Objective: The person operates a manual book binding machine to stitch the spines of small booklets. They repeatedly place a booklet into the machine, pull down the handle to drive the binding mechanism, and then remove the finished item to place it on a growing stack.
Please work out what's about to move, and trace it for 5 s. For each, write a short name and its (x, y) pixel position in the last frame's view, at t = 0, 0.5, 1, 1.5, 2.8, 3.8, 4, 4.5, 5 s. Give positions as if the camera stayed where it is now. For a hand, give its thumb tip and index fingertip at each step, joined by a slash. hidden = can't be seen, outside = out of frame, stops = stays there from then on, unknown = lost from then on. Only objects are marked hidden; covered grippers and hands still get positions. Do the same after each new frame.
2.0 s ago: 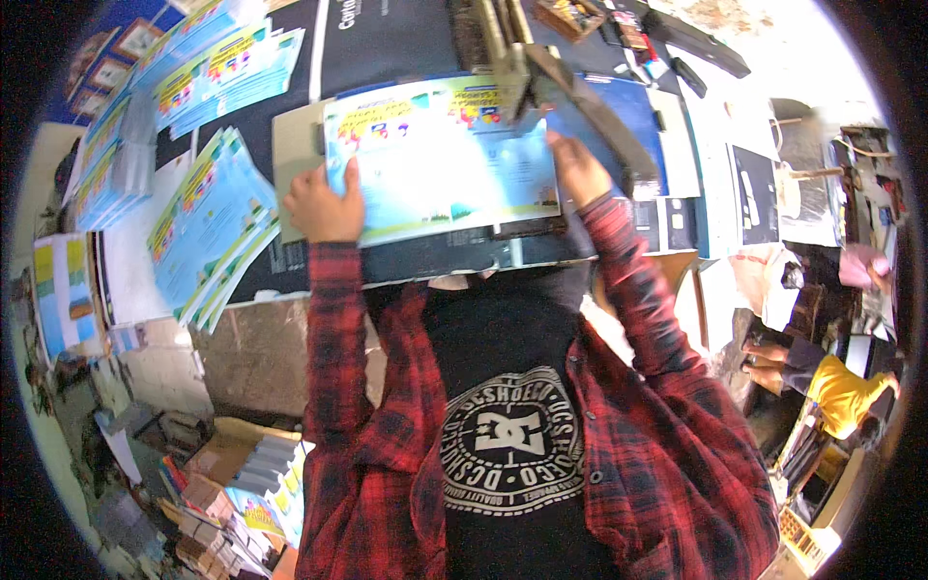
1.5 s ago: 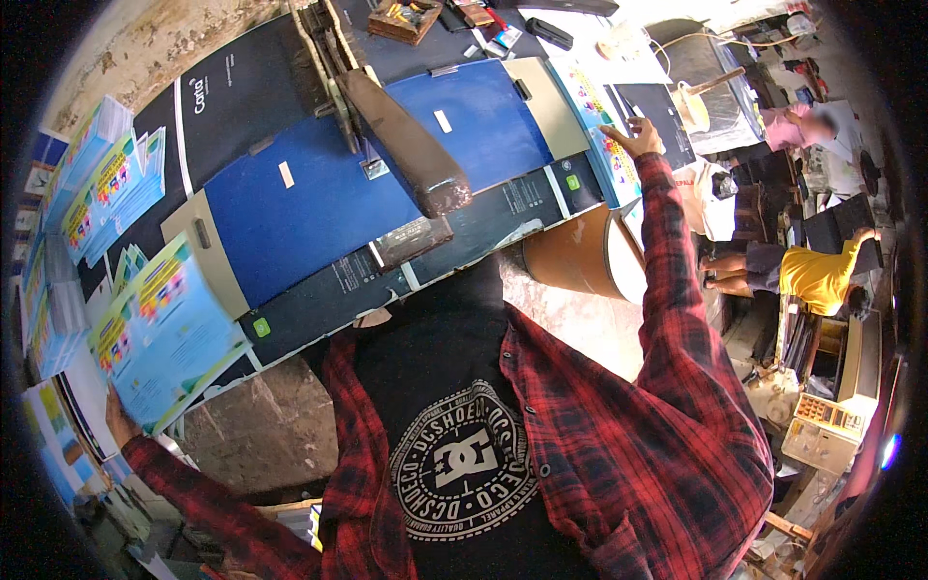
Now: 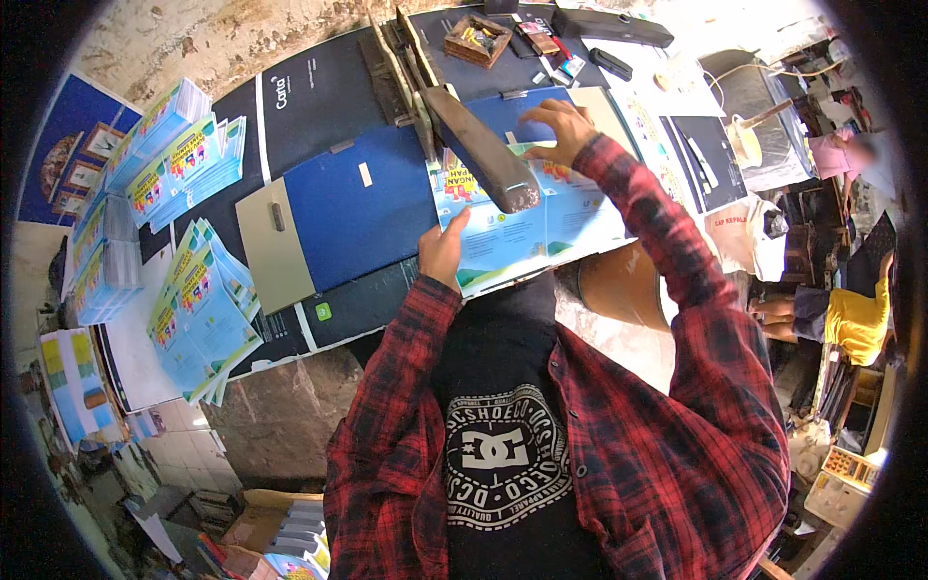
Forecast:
light blue printed booklet: (528, 217) (476, 211) (486, 178) (500, 176) (503, 170) (513, 165) (512, 167) (474, 175) (460, 184)
left hand: (466, 213)/(472, 210) (401, 217)/(410, 213) (406, 183)/(413, 185) (420, 173)/(423, 176) (474, 213)/(436, 180) (477, 213)/(440, 177) (472, 214)/(450, 175) (434, 220)/(408, 190) (431, 220)/(405, 192)
right hand: (527, 157)/(526, 121) (540, 174)/(569, 144) (530, 151)/(532, 134) (520, 152)/(543, 123) (480, 55)/(437, 12) (554, 132)/(581, 102) (563, 154)/(586, 115) (521, 160)/(547, 120) (426, 210)/(444, 125)

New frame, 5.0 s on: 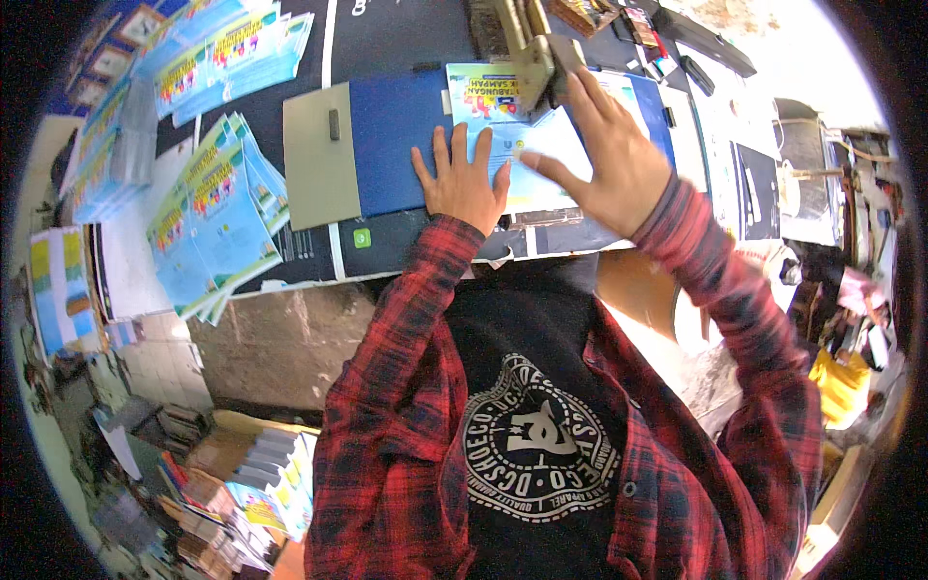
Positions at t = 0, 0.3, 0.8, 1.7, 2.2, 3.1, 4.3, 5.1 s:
light blue printed booklet: (545, 141) (549, 137) (543, 141) (475, 143) (495, 143) (502, 138) (453, 143) (458, 140)
metal binding machine handle: (596, 110) (576, 111) (620, 119) (620, 119) (620, 119) (590, 125) (620, 119) (620, 119)
left hand: (505, 167)/(485, 131) (508, 168)/(487, 134) (473, 120)/(457, 126) (394, 129)/(390, 135) (518, 176)/(488, 127) (518, 174)/(488, 128) (464, 145)/(435, 103) (481, 130)/(457, 86)
right hand: (532, 155)/(571, 78) (518, 190)/(565, 105) (612, 163)/(628, 126) (542, 152)/(558, 119) (562, 134)/(578, 83) (556, 175)/(569, 95) (601, 111)/(586, 110) (681, 13)/outside

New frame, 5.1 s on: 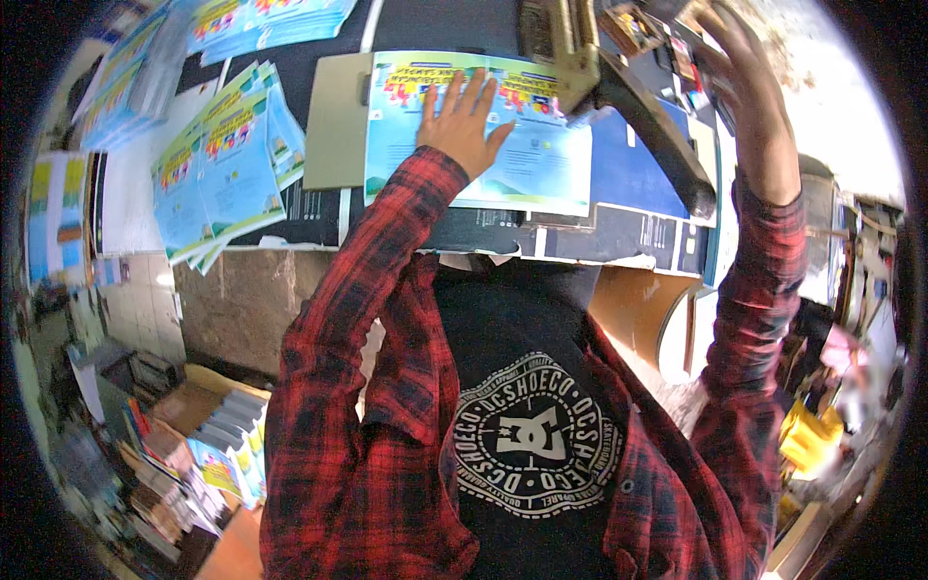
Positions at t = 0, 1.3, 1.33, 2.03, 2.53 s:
light blue printed booklet: (481, 133) (414, 147) (383, 144) (246, 156) (246, 156)
left hand: (508, 126)/(492, 79) (298, 134)/(310, 137) (263, 141)/(277, 142) (172, 235)/(170, 184) (646, 267)/(650, 197)
right hand: (731, 50)/(704, 17) (629, 182)/(643, 164) (654, 185)/(667, 171) (716, 214)/(738, 225) (737, 240)/(735, 236)

